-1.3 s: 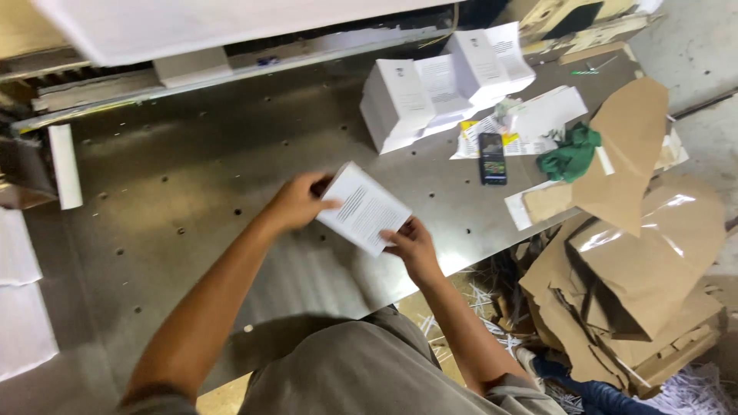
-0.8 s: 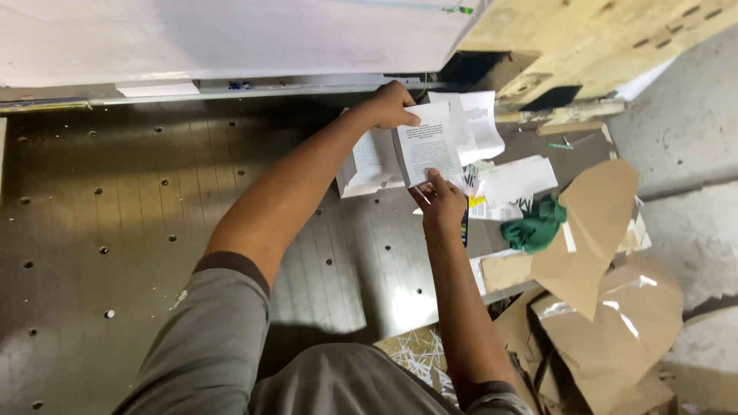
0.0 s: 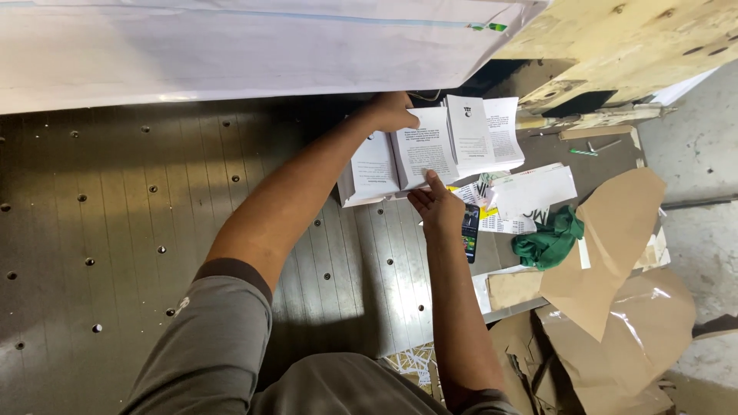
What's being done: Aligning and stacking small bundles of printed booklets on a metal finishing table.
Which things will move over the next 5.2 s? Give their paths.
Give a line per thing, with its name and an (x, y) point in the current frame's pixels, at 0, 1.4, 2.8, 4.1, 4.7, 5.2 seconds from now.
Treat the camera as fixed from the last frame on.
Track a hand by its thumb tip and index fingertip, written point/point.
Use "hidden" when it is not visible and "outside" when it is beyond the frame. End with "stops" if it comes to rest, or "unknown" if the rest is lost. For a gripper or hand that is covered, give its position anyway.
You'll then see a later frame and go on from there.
small booklet bundle with logo page: hidden hidden (249, 260) (215, 313) (214, 314) (202, 295)
thin printed booklet: hidden hidden (272, 304) (281, 287) (293, 268) (301, 274)
left hand: (416, 128)/(412, 118) (156, 144)/(153, 136) (230, 264)/(232, 261) (212, 337)/(218, 335) (203, 348)/(218, 328) (189, 277)/(173, 289)
right hand: (427, 169)/(428, 182) (237, 184)/(245, 178) (265, 268)/(280, 258) (290, 283)/(288, 249) (313, 246)/(316, 235) (319, 252)/(322, 241)

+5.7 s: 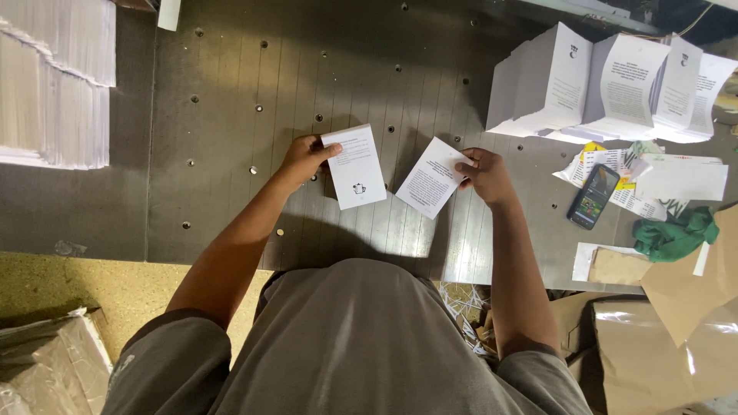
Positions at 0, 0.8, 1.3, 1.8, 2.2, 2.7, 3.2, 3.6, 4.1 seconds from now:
small booklet bundle with logo page: (355, 167) (347, 178) (345, 167) (362, 170) (392, 167) (388, 184) (391, 171) (473, 155) (601, 65)
thin printed booklet: (435, 178) (370, 143) hidden hidden hidden hidden hidden hidden hidden
left hand: (348, 145)/(331, 156) (344, 146)/(334, 151) (330, 127)/(332, 139) (352, 153)/(339, 155) (364, 189)/(347, 146) (358, 196)/(352, 142) (346, 179)/(358, 146) (447, 140)/(444, 99) (609, 35)/(585, 16)
right hand: (454, 165)/(454, 157) (395, 172)/(392, 173) (370, 194)/(367, 195) (398, 188)/(398, 191) (402, 194)/(429, 156) (403, 204)/(429, 160) (413, 195)/(418, 170) (470, 182)/(481, 176) (588, 98)/(562, 115)

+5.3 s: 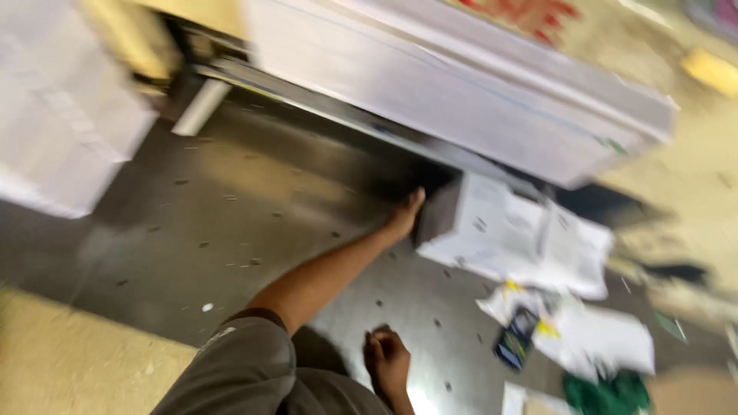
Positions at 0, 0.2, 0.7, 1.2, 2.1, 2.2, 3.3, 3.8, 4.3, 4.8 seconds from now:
left hand: (421, 194)/(421, 194) (342, 241)/(350, 253) (163, 272)/(175, 267) outside outside outside outside outside outside outside
right hand: (372, 335)/(374, 341) (379, 330)/(379, 332) (235, 237)/(238, 239) outside outside outside outside outside outside outside

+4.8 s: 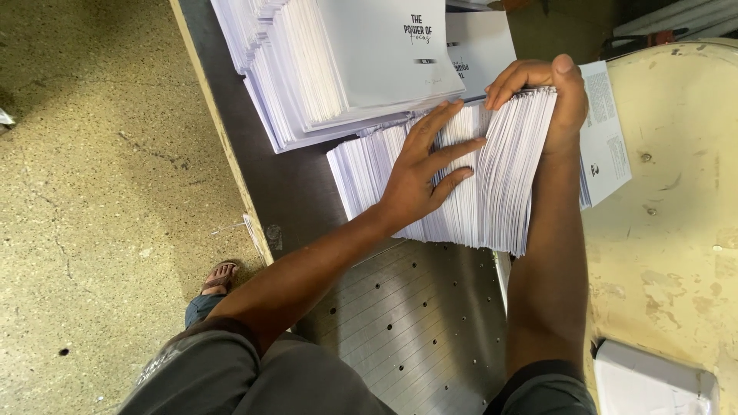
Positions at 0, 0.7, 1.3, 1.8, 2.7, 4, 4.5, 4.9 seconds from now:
thick stack of folded title sheets: (515, 171) (642, 349) outside (390, 406) outside outside outside outside
left hand: (471, 167)/(481, 142) (534, 289)/(555, 202) outside outside/(373, 386) outside outside/(457, 413) outside outside/(422, 385)
right hand: (564, 56)/(500, 105) outside/(723, 328) outside outside outside outside outside outside

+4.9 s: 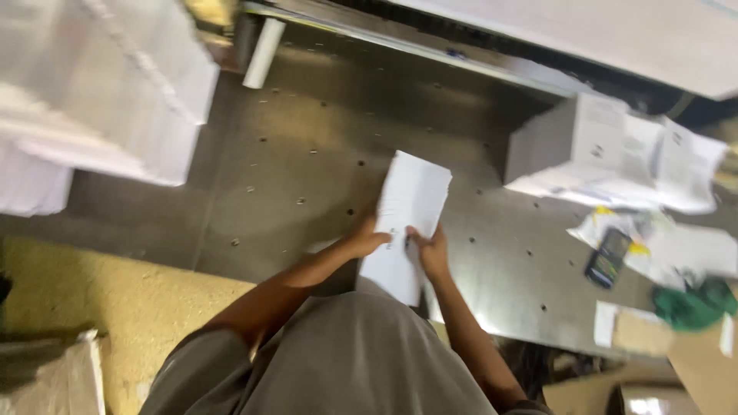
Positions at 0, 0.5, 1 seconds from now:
thick stack of folded title sheets: (406, 225) (398, 249) (426, 187)
left hand: (396, 238)/(382, 200) (380, 263)/(358, 200) (395, 238)/(375, 180)
right hand: (405, 227)/(426, 216) (408, 270)/(441, 217) (426, 234)/(438, 211)

